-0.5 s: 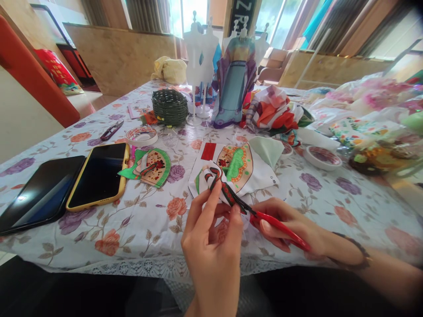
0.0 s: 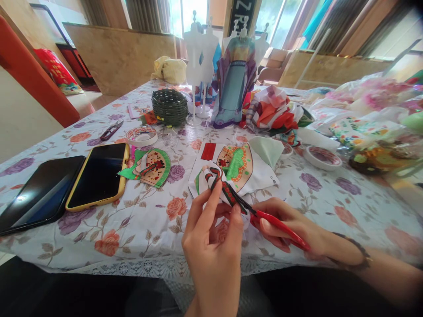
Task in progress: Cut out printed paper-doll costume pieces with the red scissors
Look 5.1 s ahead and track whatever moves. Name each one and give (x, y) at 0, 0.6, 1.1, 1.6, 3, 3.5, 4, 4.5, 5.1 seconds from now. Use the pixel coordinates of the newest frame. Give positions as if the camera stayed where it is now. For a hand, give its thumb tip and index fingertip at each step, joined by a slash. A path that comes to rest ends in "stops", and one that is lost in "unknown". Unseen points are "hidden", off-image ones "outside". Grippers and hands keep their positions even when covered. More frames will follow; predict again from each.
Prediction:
left hand: (237, 207)/(221, 182) (236, 206)/(221, 182) (234, 205)/(219, 181) (233, 206)/(221, 182) (233, 209)/(225, 183) (230, 209)/(222, 182) (230, 209)/(223, 182) (229, 208)/(221, 182) (227, 204)/(216, 179)

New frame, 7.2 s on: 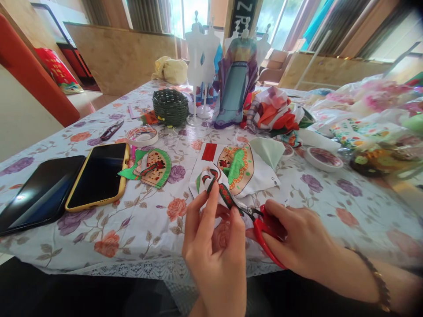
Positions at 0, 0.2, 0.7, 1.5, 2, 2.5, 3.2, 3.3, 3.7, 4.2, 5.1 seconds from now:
red-handled scissors: (259, 220) (259, 220) (259, 220) (262, 217) (260, 221) (261, 222) (265, 194) (264, 187) (263, 184) (271, 186) (286, 193)
white fabric piece with red-and-black costume print: (217, 188) (218, 188) (218, 187) (218, 187) (219, 187) (220, 187) (222, 188) (225, 188) (230, 198) (232, 196) (239, 192)
left hand: (231, 210)/(218, 183) (231, 211)/(218, 183) (233, 212)/(219, 184) (230, 211)/(217, 184) (232, 211)/(221, 184) (234, 212)/(224, 183) (237, 214)/(227, 188) (241, 219)/(235, 191) (249, 221)/(252, 208) (239, 220)/(242, 209) (242, 206)/(237, 197)
right hand: (257, 225)/(273, 230) (259, 225)/(274, 231) (262, 224)/(270, 233) (261, 219)/(273, 231) (258, 223)/(273, 234) (256, 224)/(276, 234) (246, 198)/(250, 209) (247, 195)/(250, 202) (244, 198)/(254, 201) (246, 202)/(260, 202) (252, 211)/(271, 211)

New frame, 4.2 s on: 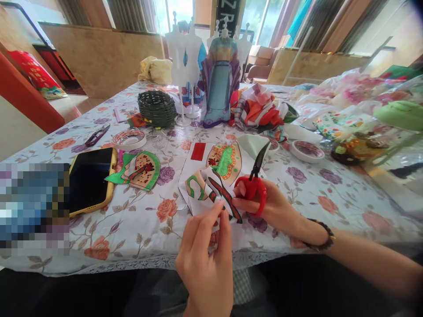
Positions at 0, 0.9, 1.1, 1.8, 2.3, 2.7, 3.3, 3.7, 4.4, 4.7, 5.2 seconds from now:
red-handled scissors: (253, 181) (266, 187) (266, 186) (258, 182) (258, 176) (257, 176) (248, 202) (249, 211) stops
white fabric piece with red-and-black costume print: (217, 194) (224, 189) (224, 190) (223, 191) (225, 187) (220, 189) (208, 181) stops
left hand: (224, 216)/(226, 205) (227, 203)/(223, 194) (226, 202)/(224, 195) (228, 202)/(226, 192) (231, 201)/(237, 194) (224, 197)/(226, 187) (211, 192)/(209, 177) stops
right hand: (230, 198)/(245, 197) (236, 206)/(253, 204) (235, 204)/(252, 203) (233, 203)/(247, 198) (235, 191)/(248, 191) (235, 189)/(246, 189) (239, 203)/(259, 219) (240, 215)/(257, 228) (232, 211)/(252, 234) (234, 209)/(250, 232) (234, 209)/(248, 232)

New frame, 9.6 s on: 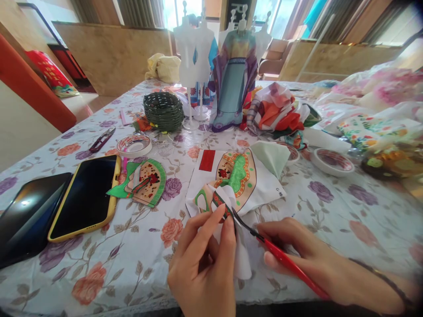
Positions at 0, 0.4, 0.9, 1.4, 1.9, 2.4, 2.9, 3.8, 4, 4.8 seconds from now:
red-handled scissors: (268, 244) (268, 244) (266, 243) (271, 242) (273, 245) (272, 245) (275, 247) (275, 253) stops
white fabric piece with red-and-black costume print: (225, 204) (225, 205) (226, 204) (224, 206) (229, 208) (233, 218) (238, 230) (241, 237) stops
left hand: (224, 218)/(223, 208) (227, 219)/(229, 208) (228, 220)/(229, 208) (225, 222)/(227, 208) (234, 223)/(229, 211) (229, 219)/(224, 209) (232, 216)/(235, 204) (227, 221)/(239, 211) (227, 221)/(239, 211) (224, 223)/(238, 213)
right hand: (258, 250)/(274, 270) (256, 250)/(276, 270) (260, 257)/(272, 268) (261, 252)/(286, 272) (264, 251)/(296, 275) (264, 249)/(298, 275) (272, 251)/(302, 282) (266, 262)/(294, 276) (266, 263)/(295, 277) (268, 264)/(297, 280)

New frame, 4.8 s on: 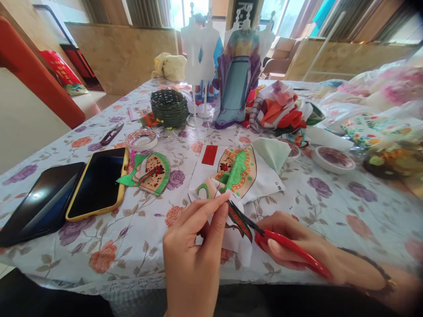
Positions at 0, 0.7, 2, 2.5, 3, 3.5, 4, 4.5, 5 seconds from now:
red-handled scissors: (268, 237) (266, 238) (265, 229) (263, 223) (260, 222) (259, 228) (258, 230) (258, 229) (265, 214)
white fabric piece with red-and-black costume print: (235, 217) (233, 218) (230, 215) (231, 211) (227, 211) (224, 216) (223, 217) (222, 216) (226, 201)
left hand: (222, 207)/(235, 196) (222, 207)/(234, 200) (226, 199)/(226, 208) (234, 191)/(237, 207) (222, 192)/(227, 210) (218, 195)/(221, 215) (217, 196)/(218, 216) (218, 195)/(219, 215) (223, 173)/(224, 193)
right hand: (260, 240)/(288, 260) (259, 242)/(285, 264) (258, 237)/(281, 255) (259, 234)/(276, 250) (248, 231)/(269, 237) (255, 238)/(276, 254) (252, 240)/(277, 250) (252, 237)/(274, 249) (263, 218)/(267, 235)

